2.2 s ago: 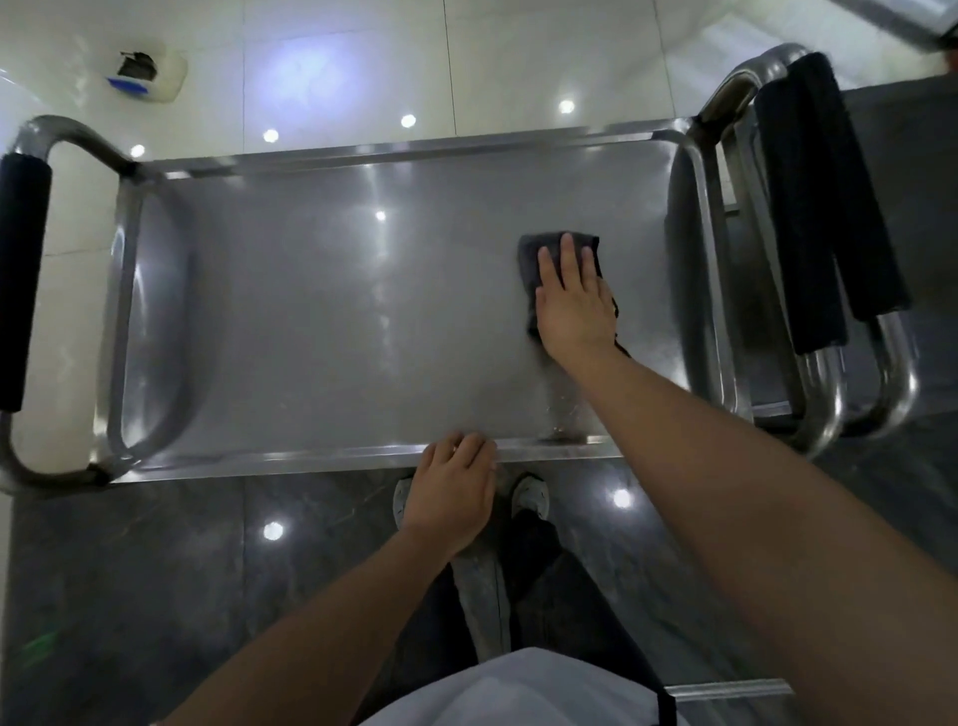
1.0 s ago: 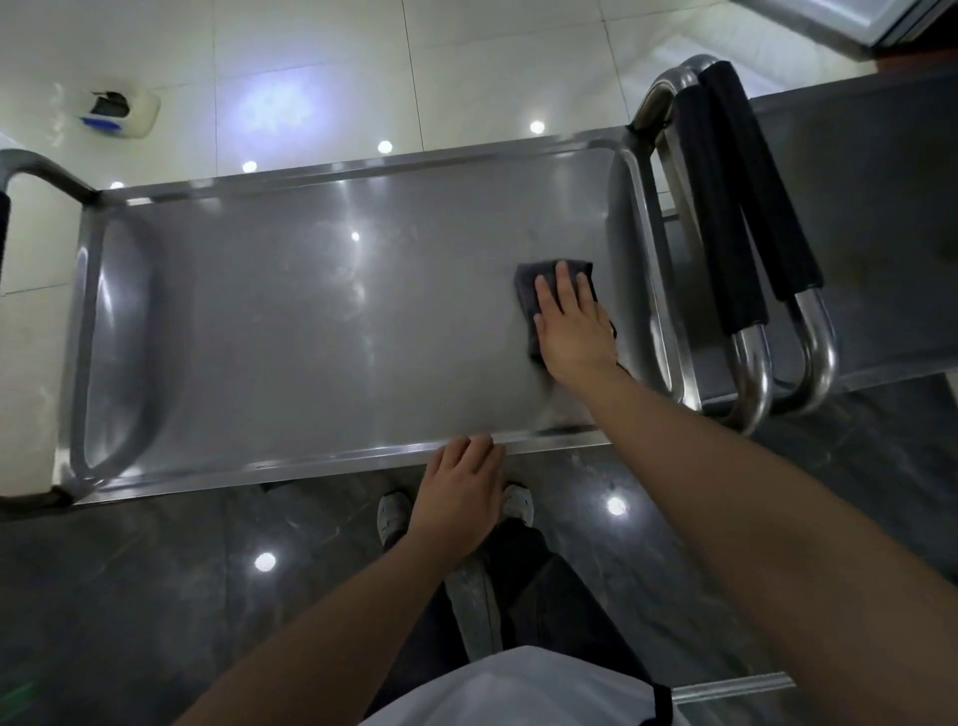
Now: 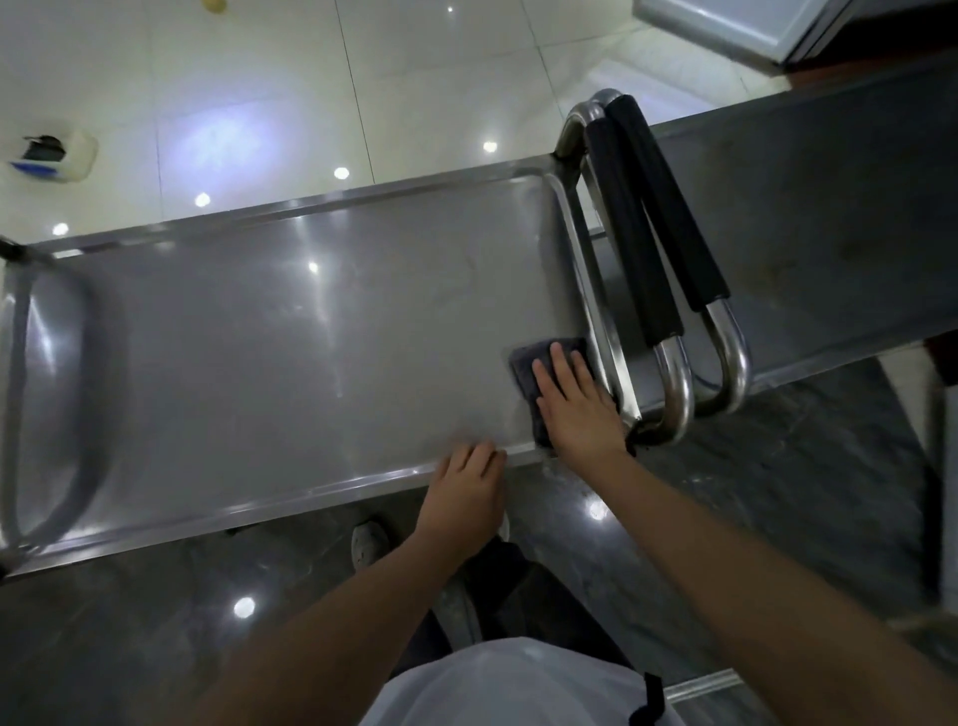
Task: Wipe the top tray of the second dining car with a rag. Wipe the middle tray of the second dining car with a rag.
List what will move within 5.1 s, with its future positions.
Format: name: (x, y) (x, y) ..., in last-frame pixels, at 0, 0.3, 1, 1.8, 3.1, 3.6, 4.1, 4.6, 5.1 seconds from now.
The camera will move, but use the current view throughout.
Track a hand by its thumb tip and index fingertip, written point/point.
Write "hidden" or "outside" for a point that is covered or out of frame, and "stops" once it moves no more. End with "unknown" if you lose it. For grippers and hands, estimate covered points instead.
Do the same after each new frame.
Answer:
dark gray rag: (554, 380) (552, 296) (580, 414) (535, 555) (514, 342) (517, 393) (502, 414) (480, 358) (488, 428)
left hand: (498, 491)/(495, 466) (501, 484)/(495, 459) (492, 498)/(489, 487) (429, 634)/(434, 606) (491, 466)/(488, 449) (493, 476)/(489, 452) (456, 485)/(450, 464) (455, 478)/(449, 460) (456, 487)/(453, 466)
right hand: (544, 397)/(543, 359) (544, 310)/(545, 273) (561, 448)/(571, 403) (529, 589)/(535, 539) (502, 348)/(504, 322) (503, 401)/(502, 375) (492, 422)/(491, 396) (469, 366)/(470, 341) (476, 437)/(479, 412)

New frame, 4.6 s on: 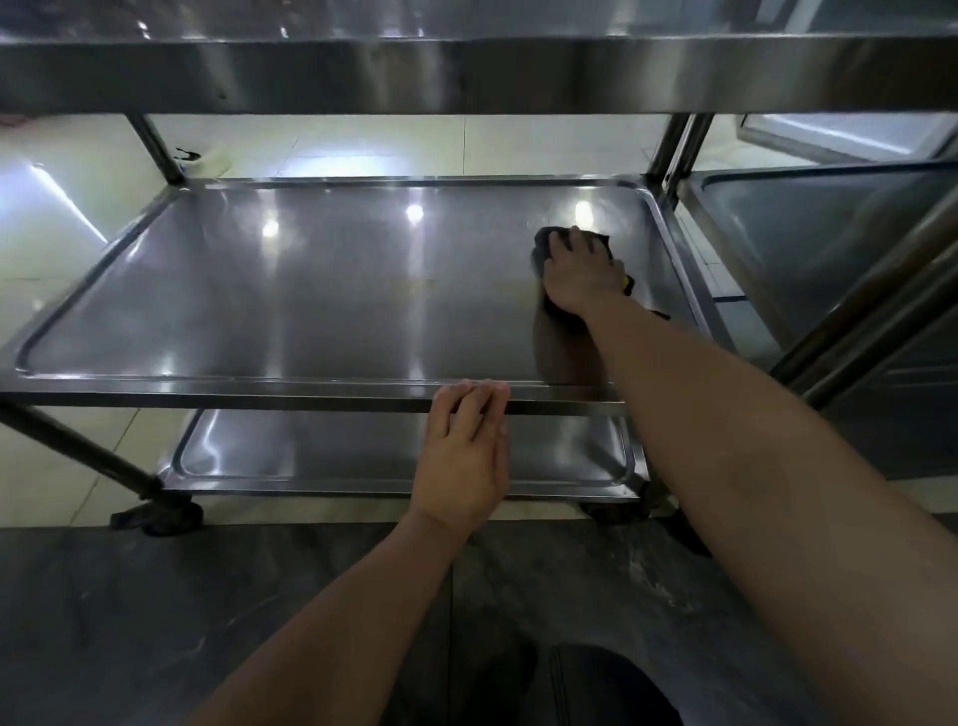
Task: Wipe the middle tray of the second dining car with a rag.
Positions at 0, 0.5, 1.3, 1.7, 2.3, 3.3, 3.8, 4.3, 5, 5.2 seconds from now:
dark gray rag: (572, 257) (573, 346) (532, 326) (512, 260) (503, 344) (492, 283) (498, 270) (494, 259) (454, 335) (442, 331)
left hand: (496, 424)/(492, 384) (498, 418)/(497, 396) (412, 424)/(421, 400) (412, 419)/(421, 392) (402, 424)/(414, 400) (375, 445)/(378, 394) (369, 411)/(384, 379) (391, 392)/(411, 383) (344, 418)/(343, 388) (324, 417)/(326, 386)
right hand: (554, 259)/(559, 235) (551, 349)/(560, 324) (515, 325)/(526, 294) (493, 259)/(503, 233) (487, 352)/(498, 329) (477, 289)/(485, 259) (483, 273)/(489, 249) (480, 259)/(482, 237) (434, 345)/(444, 318) (423, 340)/(432, 313)

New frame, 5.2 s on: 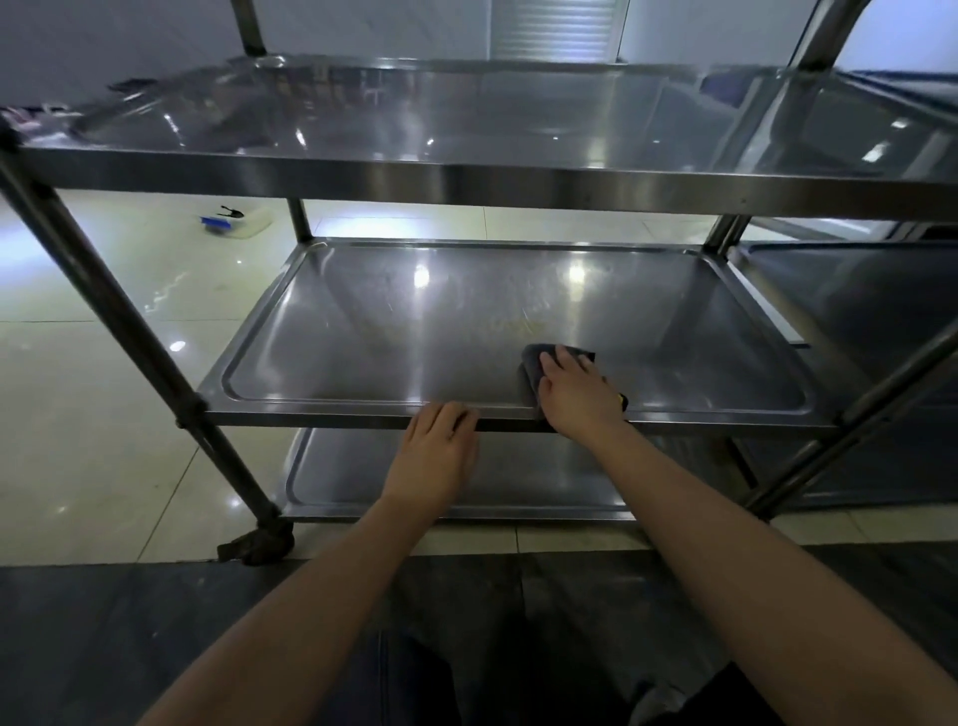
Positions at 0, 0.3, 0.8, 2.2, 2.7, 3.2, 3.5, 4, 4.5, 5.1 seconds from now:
dark gray rag: (558, 368) (556, 328) (530, 332) (488, 320) (480, 383) (449, 340) (419, 320) (401, 385) (388, 333) (346, 358)
left hand: (473, 438)/(473, 412) (473, 432)/(472, 412) (465, 435)/(466, 413) (415, 462)/(411, 429) (367, 453)/(367, 420) (336, 453)/(337, 428) (336, 452)/(336, 426) (298, 458)/(301, 427) (278, 458)/(283, 431) (277, 455)/(280, 429)
right hand: (546, 375)/(545, 353) (547, 329)/(549, 310) (517, 336)/(518, 315) (473, 329)/(475, 301) (463, 394)/(466, 362) (432, 351)/(435, 322) (404, 328)/(407, 303) (387, 398)/(387, 366) (375, 340)/(375, 316) (334, 367)/(329, 340)

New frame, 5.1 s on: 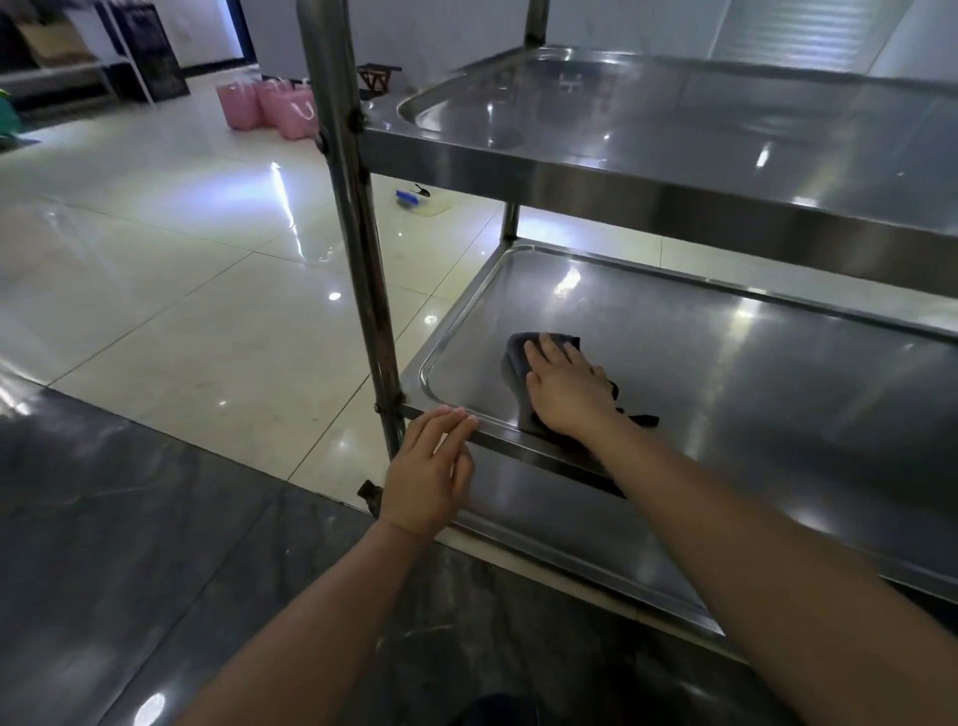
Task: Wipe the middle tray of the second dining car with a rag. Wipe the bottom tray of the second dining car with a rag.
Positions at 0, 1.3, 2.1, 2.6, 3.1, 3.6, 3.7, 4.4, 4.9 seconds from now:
dark gray rag: (543, 364) (488, 318) (567, 441) outside outside (914, 673) (910, 645) (875, 583) (865, 656)
left hand: (463, 445)/(469, 418) (436, 441)/(441, 407) (506, 533)/(510, 513) (744, 621)/(732, 611) (845, 701)/(828, 682) (834, 714)/(825, 675) (837, 718)/(822, 679) (842, 720)/(825, 673) (766, 704)/(748, 660)
right hand: (532, 370)/(530, 340) (473, 324)/(471, 302) (553, 481)/(545, 427) outside outside (892, 669)/(898, 635) (887, 642)/(894, 609) (852, 586)/(858, 552) (848, 666)/(849, 629)

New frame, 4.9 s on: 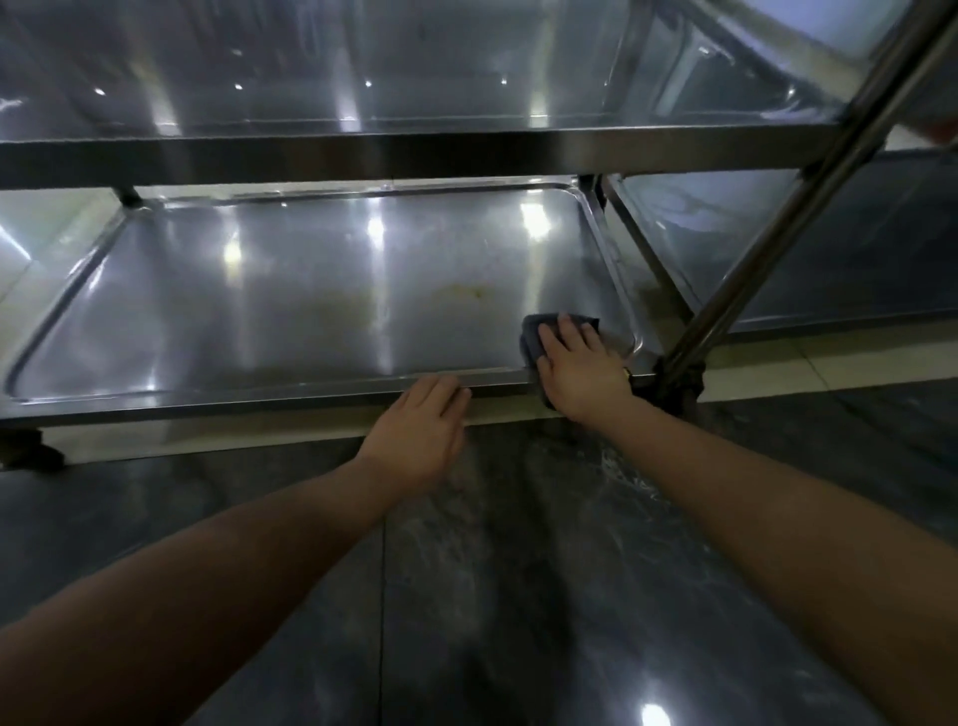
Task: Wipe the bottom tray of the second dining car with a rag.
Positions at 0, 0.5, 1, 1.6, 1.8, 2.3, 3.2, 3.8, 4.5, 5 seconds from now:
dark gray rag: (560, 341) (534, 312) (504, 255) (509, 338) (483, 338) (485, 269) (451, 339) (430, 301) (397, 281) (408, 352)
left hand: (460, 425)/(455, 398) (441, 412)/(440, 387) (436, 417)/(439, 388) (420, 418)/(418, 374) (400, 416)/(396, 377) (401, 421)/(397, 383) (353, 426)/(351, 382) (330, 432)/(327, 380) (322, 428)/(334, 387) (341, 462)/(355, 414)
right hand: (544, 356)/(547, 325) (519, 315)/(528, 288) (485, 259)/(494, 242) (499, 344)/(501, 327) (471, 348)/(473, 322) (468, 271)/(474, 250) (432, 357)/(442, 331) (412, 307)/(418, 280) (382, 287)/(383, 264) (394, 369)/(395, 333)

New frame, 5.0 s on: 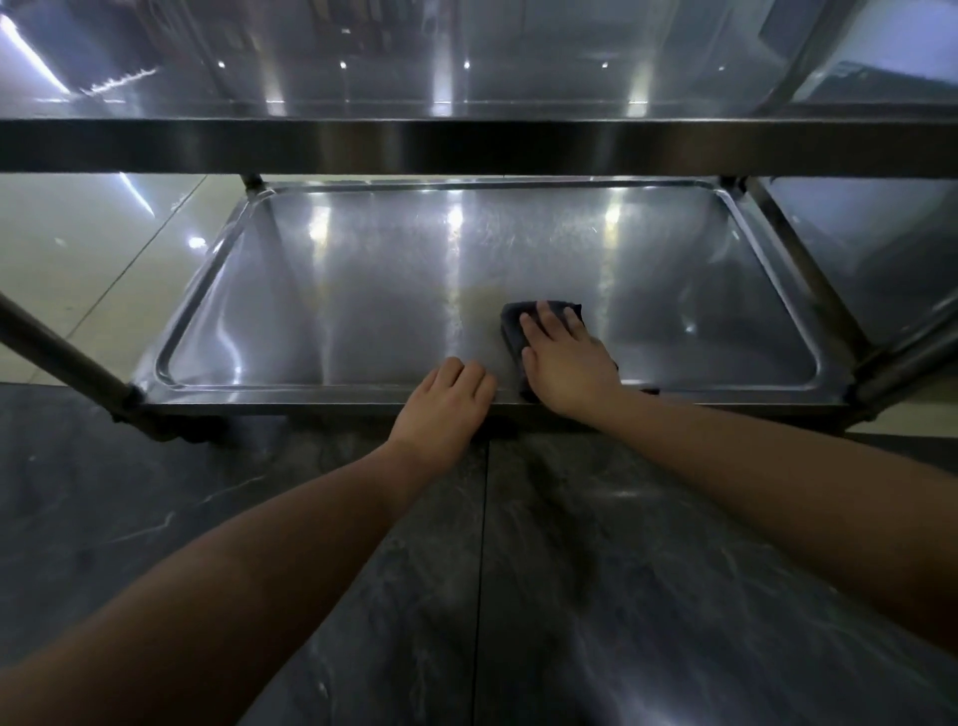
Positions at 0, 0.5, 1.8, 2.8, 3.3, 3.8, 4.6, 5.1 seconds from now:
dark gray rag: (542, 332) (499, 336) (490, 337) (447, 287) (406, 309) (349, 353) (343, 289) (299, 353)
left hand: (463, 432)/(484, 387) (424, 442)/(423, 393) (376, 410)/(375, 395) (346, 442)/(353, 399) (307, 435)/(312, 394) (284, 430)/(288, 394) (285, 440)/(288, 394) (220, 429)/(213, 387)
right hand: (528, 347)/(528, 311) (484, 346)/(484, 312) (467, 357)/(472, 317) (426, 296)/(434, 270) (387, 321)/(391, 291) (332, 372)/(335, 337) (324, 298)/(328, 272) (291, 376)/(283, 341)

